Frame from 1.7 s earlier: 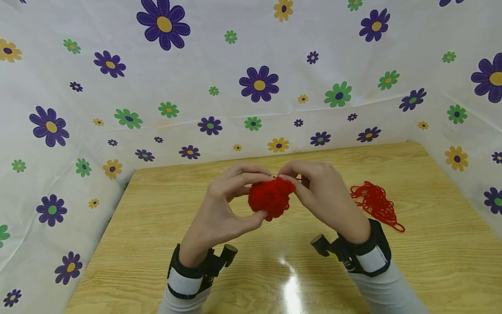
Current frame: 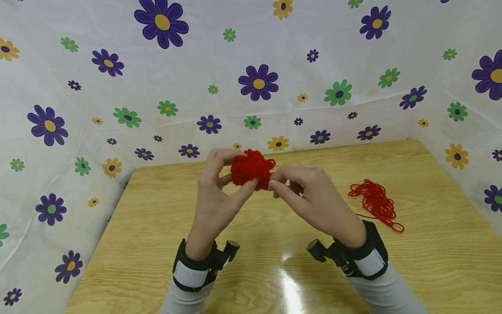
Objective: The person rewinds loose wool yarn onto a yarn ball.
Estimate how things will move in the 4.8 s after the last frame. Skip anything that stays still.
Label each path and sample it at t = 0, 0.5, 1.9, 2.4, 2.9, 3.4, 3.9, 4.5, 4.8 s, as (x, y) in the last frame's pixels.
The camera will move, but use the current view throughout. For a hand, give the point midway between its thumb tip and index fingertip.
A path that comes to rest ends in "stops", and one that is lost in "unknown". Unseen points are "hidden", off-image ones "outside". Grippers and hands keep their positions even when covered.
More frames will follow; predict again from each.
red yarn ball: (252, 169) (245, 170) (265, 200) (256, 178) (248, 171) (244, 179) (259, 214) (257, 199) (247, 181)
loose red yarn: (376, 201) (375, 201) (371, 200) (369, 202) stops
left hand: (244, 167) (232, 163) (259, 190) (248, 174) (234, 167) (227, 169) (247, 193) (255, 194) (243, 178)
right hand: (262, 186) (259, 195) (269, 180) (265, 186) (260, 194) (257, 200) (261, 194) (266, 184) (264, 186)

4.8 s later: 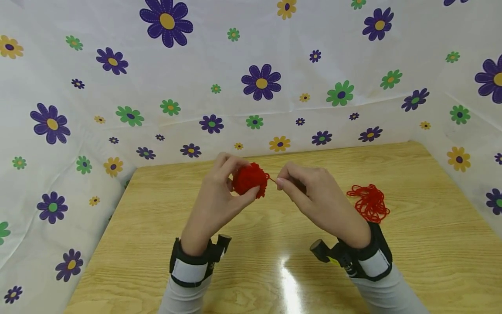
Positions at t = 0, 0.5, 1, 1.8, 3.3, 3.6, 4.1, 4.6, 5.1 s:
red yarn ball: (250, 180) (238, 161) (251, 171) (267, 220) (250, 169) (256, 178) (263, 210) (264, 225) (264, 219)
left hand: (246, 177) (225, 160) (231, 168) (258, 208) (232, 168) (237, 175) (245, 195) (251, 208) (254, 207)
right hand: (269, 184) (264, 191) (258, 202) (268, 187) (257, 208) (258, 207) (263, 203) (265, 201) (266, 197)

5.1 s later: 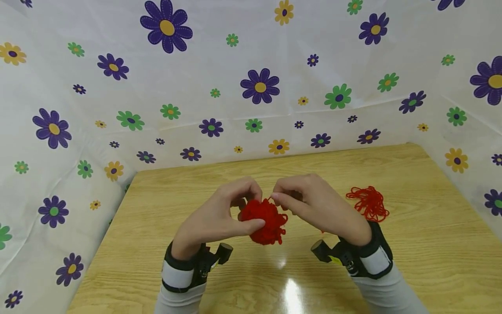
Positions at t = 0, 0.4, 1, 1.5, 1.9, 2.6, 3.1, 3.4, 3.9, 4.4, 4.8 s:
red yarn ball: (263, 221) (264, 205) (259, 196) (251, 183) (247, 174) (256, 191) (264, 216) (262, 207) (250, 184) (242, 173) (250, 183)
left hand: (254, 209) (254, 201) (252, 190) (240, 178) (232, 170) (237, 181) (253, 202) (255, 198) (244, 174) (234, 163) (239, 173)
right hand: (265, 199) (266, 196) (266, 198) (261, 205) (254, 213) (259, 208) (267, 193) (271, 192) (264, 203) (257, 211) (258, 209)

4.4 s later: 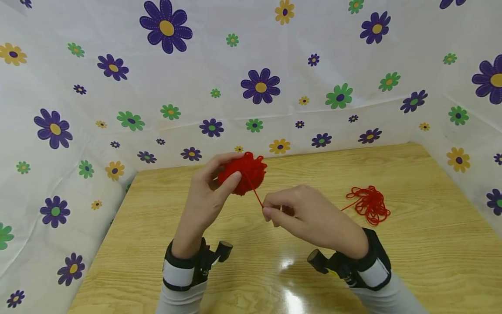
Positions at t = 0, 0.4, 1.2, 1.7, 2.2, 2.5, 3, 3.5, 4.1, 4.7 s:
red yarn ball: (242, 174) (250, 184) (264, 222) (256, 195) (251, 179) (249, 179) (256, 196) (261, 219) (257, 201) (256, 193)
left hand: (234, 164) (239, 174) (259, 209) (255, 186) (240, 171) (237, 170) (243, 183) (256, 204) (255, 191) (250, 184)
right hand: (258, 212) (258, 210) (269, 189) (267, 194) (260, 205) (257, 208) (261, 208) (265, 197) (265, 198) (266, 202)

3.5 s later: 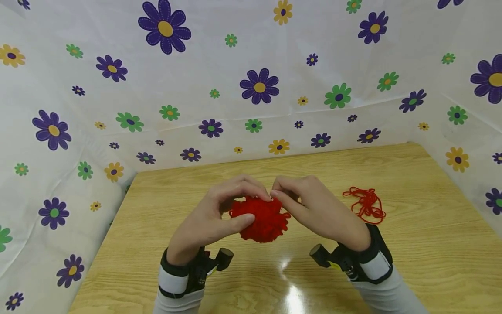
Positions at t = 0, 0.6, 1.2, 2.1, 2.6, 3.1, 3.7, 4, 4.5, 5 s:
red yarn ball: (260, 219) (255, 201) (255, 192) (252, 194) (264, 229) (260, 209) (265, 212) (257, 195) (250, 178) (259, 186)
left hand: (254, 203) (254, 191) (249, 184) (236, 184) (256, 215) (256, 203) (254, 205) (241, 189) (236, 175) (252, 185)
right hand: (264, 197) (264, 197) (265, 202) (261, 202) (262, 203) (265, 196) (269, 186) (267, 188) (255, 205) (257, 210)

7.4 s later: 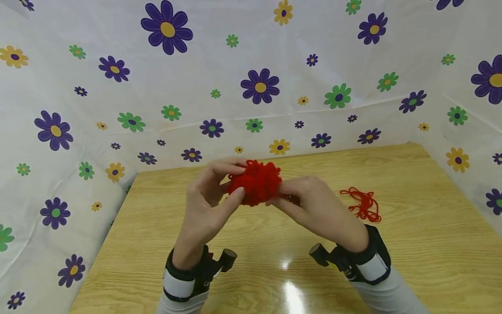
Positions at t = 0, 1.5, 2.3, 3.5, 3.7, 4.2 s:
red yarn ball: (255, 182) (252, 174) (278, 213) (255, 180) (251, 171) (248, 167)
left hand: (237, 179) (249, 177) (267, 210) (232, 185) (230, 176) (233, 176)
right hand: (258, 197) (267, 205) (294, 165) (267, 182) (258, 186) (253, 197)

